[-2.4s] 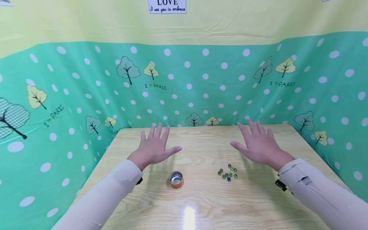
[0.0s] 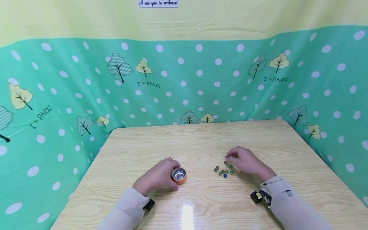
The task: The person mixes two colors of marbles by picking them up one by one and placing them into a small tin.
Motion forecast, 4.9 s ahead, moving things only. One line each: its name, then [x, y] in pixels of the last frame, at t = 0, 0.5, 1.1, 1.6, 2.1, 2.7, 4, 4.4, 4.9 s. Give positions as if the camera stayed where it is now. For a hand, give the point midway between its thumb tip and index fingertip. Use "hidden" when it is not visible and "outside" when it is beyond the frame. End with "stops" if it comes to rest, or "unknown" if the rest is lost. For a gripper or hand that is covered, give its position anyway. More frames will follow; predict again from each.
dark green glass marble: [226, 163] [226, 163] [225, 163] [225, 163] [223, 161] [221, 160] [204, 163] [200, 165] [195, 168]
right hand: [225, 159] [225, 163] [225, 164] [225, 163] [223, 162] [220, 161] [202, 164] [198, 166] [194, 170]

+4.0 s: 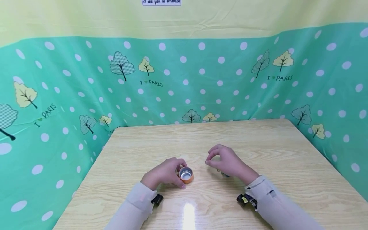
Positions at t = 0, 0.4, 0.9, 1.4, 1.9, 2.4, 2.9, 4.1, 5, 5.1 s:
dark green glass marble: [206, 162] [203, 164] [198, 167] [193, 169] [192, 171] [191, 172] [191, 172] [190, 175] [184, 177] [183, 177]
right hand: [205, 164] [201, 165] [197, 169] [192, 171] [190, 174] [190, 175] [189, 176] [192, 173] [203, 171] [205, 171]

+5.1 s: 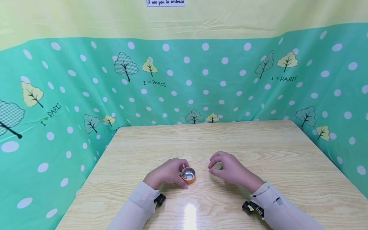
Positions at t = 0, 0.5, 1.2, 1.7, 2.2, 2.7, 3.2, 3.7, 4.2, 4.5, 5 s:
green glass marble: [238, 167] [238, 167] [238, 167] [238, 167] [238, 167] [238, 167] [237, 166] [236, 164] [231, 163] [226, 162] [220, 162]
right hand: [208, 171] [216, 171] [231, 164] [234, 164] [236, 166] [237, 167] [236, 167] [235, 166] [229, 163] [225, 163] [219, 163]

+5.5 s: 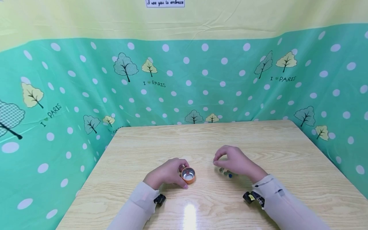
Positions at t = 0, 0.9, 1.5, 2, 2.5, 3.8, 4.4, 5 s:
green glass marble: [214, 162] [205, 164] [199, 166] [195, 169] [193, 171] [189, 174] [189, 176] hidden
right hand: [213, 163] [203, 165] [197, 168] [192, 171] [190, 173] [188, 176] [189, 176] [193, 175]

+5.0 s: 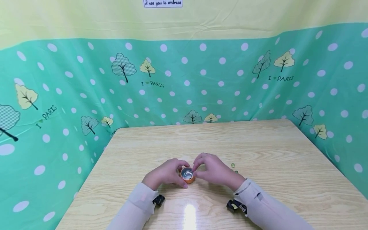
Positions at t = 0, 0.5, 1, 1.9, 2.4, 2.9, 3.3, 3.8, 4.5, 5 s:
right hand: [192, 175] [197, 174] [205, 173] [220, 165] [225, 162] [231, 162] [232, 164] [231, 168] [231, 166] [229, 164]

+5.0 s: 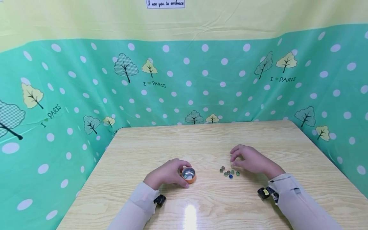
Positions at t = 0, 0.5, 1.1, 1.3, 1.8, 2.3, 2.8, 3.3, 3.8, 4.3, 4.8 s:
light green glass marble: [232, 164] [227, 163] [219, 163] [218, 163] [213, 162] [205, 165] [200, 166] [195, 168] [193, 171] stops
right hand: [230, 165] [226, 165] [218, 165] [216, 165] [210, 165] [203, 167] [198, 168] [193, 170] [191, 172] stops

